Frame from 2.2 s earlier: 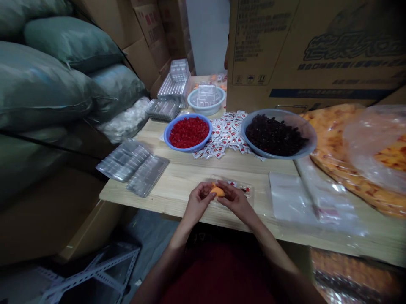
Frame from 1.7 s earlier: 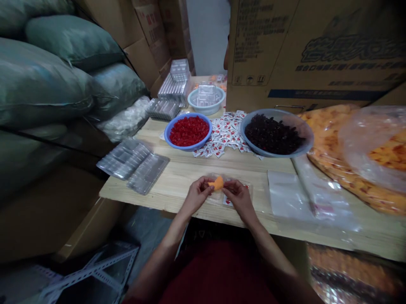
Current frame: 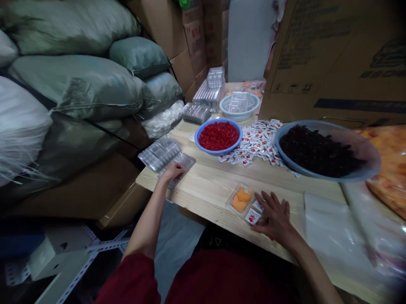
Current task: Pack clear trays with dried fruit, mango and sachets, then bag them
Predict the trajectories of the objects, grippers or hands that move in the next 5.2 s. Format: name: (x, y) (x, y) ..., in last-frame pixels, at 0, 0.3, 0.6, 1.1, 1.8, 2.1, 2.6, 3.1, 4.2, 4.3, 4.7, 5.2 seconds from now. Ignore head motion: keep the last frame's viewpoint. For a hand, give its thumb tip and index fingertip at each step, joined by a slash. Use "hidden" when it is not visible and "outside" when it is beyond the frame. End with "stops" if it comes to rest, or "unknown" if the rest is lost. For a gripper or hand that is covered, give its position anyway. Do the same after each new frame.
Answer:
clear compartment tray: (252, 209) (252, 209) (252, 209) (252, 209) (252, 209) (254, 210) (258, 209) (257, 204) (259, 221) (259, 221) (248, 201) (255, 203)
orange mango piece: (244, 195) (244, 195) (244, 195) (244, 195) (244, 195) (244, 195) (245, 194) (244, 190) (240, 204) (237, 204) (229, 194) (235, 196)
clear plastic lid: (180, 167) (180, 167) (180, 167) (180, 167) (175, 167) (176, 161) (246, 194) (260, 204) (266, 221) (267, 221) (258, 200) (264, 204)
clear plastic bag: (333, 235) (333, 235) (333, 235) (333, 235) (333, 235) (333, 235) (333, 235) (333, 235) (333, 235) (333, 235) (333, 235) (330, 221)
left hand: (190, 170)/(184, 173) (188, 170)/(184, 173) (187, 170)/(184, 173) (183, 175)/(179, 178) (181, 175)/(181, 177) (176, 169)/(178, 170) (221, 186)/(223, 181) (237, 184)/(240, 179) (244, 209)/(245, 204) (247, 216)/(247, 209) (239, 203)/(237, 198) (245, 203)/(244, 197)
right hand: (253, 223)/(255, 195) (254, 223)/(255, 197) (255, 223)/(255, 198) (256, 224)/(257, 201) (255, 224)/(257, 201) (257, 215)/(258, 201) (274, 215)/(277, 202) (281, 211)/(284, 200) (288, 222)/(282, 215) (289, 224)/(281, 215) (311, 231)/(312, 228) (309, 220)/(322, 236)

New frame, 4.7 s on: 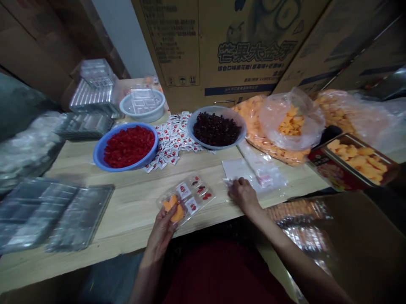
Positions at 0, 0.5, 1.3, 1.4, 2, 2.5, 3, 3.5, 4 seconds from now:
clear compartment tray: (187, 198) (192, 196) (218, 199) (218, 199) (224, 193) (237, 188) (242, 188) (238, 194) (236, 191)
orange mango piece: (169, 203) (175, 200) (200, 202) (200, 200) (205, 195) (218, 190) (223, 189) (219, 193) (217, 194)
clear plastic lid: (187, 197) (191, 196) (218, 198) (218, 198) (224, 193) (238, 188) (243, 187) (239, 194) (238, 190)
clear plastic bag: (237, 176) (237, 178) (238, 175) (238, 175) (239, 178) (239, 187) (242, 188) (237, 194) (237, 191)
left hand: (178, 206)/(176, 202) (182, 204)/(181, 197) (210, 205)/(207, 197) (211, 204)/(209, 198) (215, 198)/(213, 194) (217, 203)/(220, 200) (221, 200)/(219, 198) (207, 194)/(204, 188) (214, 193)/(210, 202)
right hand: (234, 190)/(233, 187) (229, 184)/(238, 190) (236, 180)/(238, 184) (236, 180)/(238, 185) (240, 198)/(237, 200) (234, 203)/(234, 208) (225, 222)/(223, 210) (227, 223)/(225, 201) (224, 222)/(219, 201)

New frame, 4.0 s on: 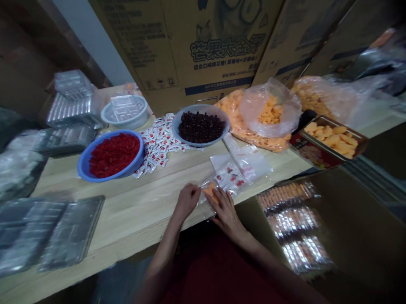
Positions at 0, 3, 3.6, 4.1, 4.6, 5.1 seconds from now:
clear compartment tray: hidden hidden (9, 240) (4, 239) (106, 205) (183, 192)
left hand: (203, 188)/(200, 198) (60, 246)/(71, 240) (17, 237)/(11, 249) (12, 241)/(13, 241) (14, 254)/(31, 253) (100, 188)/(105, 188)

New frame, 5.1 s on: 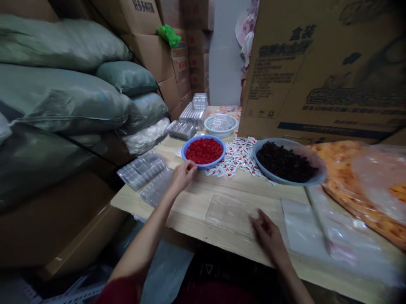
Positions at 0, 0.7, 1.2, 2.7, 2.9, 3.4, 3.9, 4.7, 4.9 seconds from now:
red dried fruit piece: hidden hidden (229, 170) (253, 198) stops
dark dried fruit piece: hidden hidden (282, 168) (260, 199) stops
red dried fruit piece: hidden hidden hidden hidden (204, 153) (251, 205) (255, 208) stops
dark dried fruit piece: hidden hidden hidden hidden (294, 170) (255, 209) (259, 210) stops
red dried fruit piece: hidden hidden hidden hidden hidden hidden hidden (244, 179) (263, 209)
left hand: (195, 168)/(196, 170) (207, 157)/(206, 156) (228, 173)/(230, 171) (202, 157)/(202, 158) (209, 155)/(207, 153) (256, 210)/(259, 213) (211, 158)/(209, 154) (241, 178)/(241, 178) (261, 210)/(259, 206)
right hand: (254, 219)/(258, 210) (270, 157)/(272, 156) (283, 165)/(284, 167) (286, 177)/(289, 175) (289, 169)/(293, 170) (258, 214)/(253, 213) (302, 195)/(296, 192) (268, 205)/(266, 194) (267, 211)/(265, 212)

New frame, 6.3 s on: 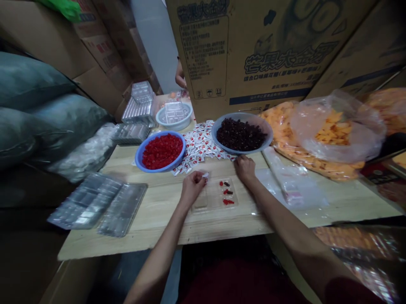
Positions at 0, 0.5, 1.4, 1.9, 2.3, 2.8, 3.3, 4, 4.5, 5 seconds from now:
white and red sachet: (206, 176) (211, 187) (210, 191) stops
white and red sachet: hidden (234, 190) (218, 199) (215, 205) (216, 206) (215, 209) (214, 204) (223, 204) stops
left hand: (205, 178)/(205, 175) (209, 186)/(208, 178) (217, 201)/(218, 195) (215, 203)/(218, 201) (214, 206)/(213, 199) (209, 204)/(212, 204) (216, 206)/(213, 209) (198, 201)/(195, 194) unknown
right hand: (238, 161)/(237, 163) (236, 193)/(235, 197) (227, 208)/(223, 211) (230, 210)/(226, 212) (230, 210)/(227, 212) (230, 211)/(225, 212) (229, 211)/(225, 212) (351, 125)/(346, 124) (322, 134)/(325, 136) (362, 114)/(365, 122)

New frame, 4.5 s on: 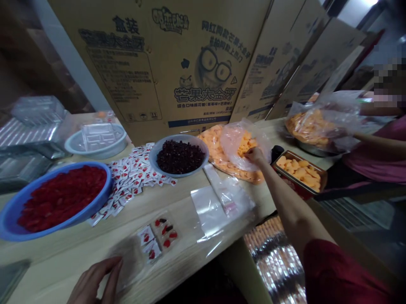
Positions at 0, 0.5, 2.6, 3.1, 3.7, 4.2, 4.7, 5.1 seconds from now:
orange mango piece: hidden (256, 142) (136, 273) stops
orange mango piece: hidden hidden hidden hidden (298, 161) (125, 249) (127, 260) (125, 266)
right hand: (241, 152)/(244, 153) (255, 138)/(258, 143) unknown

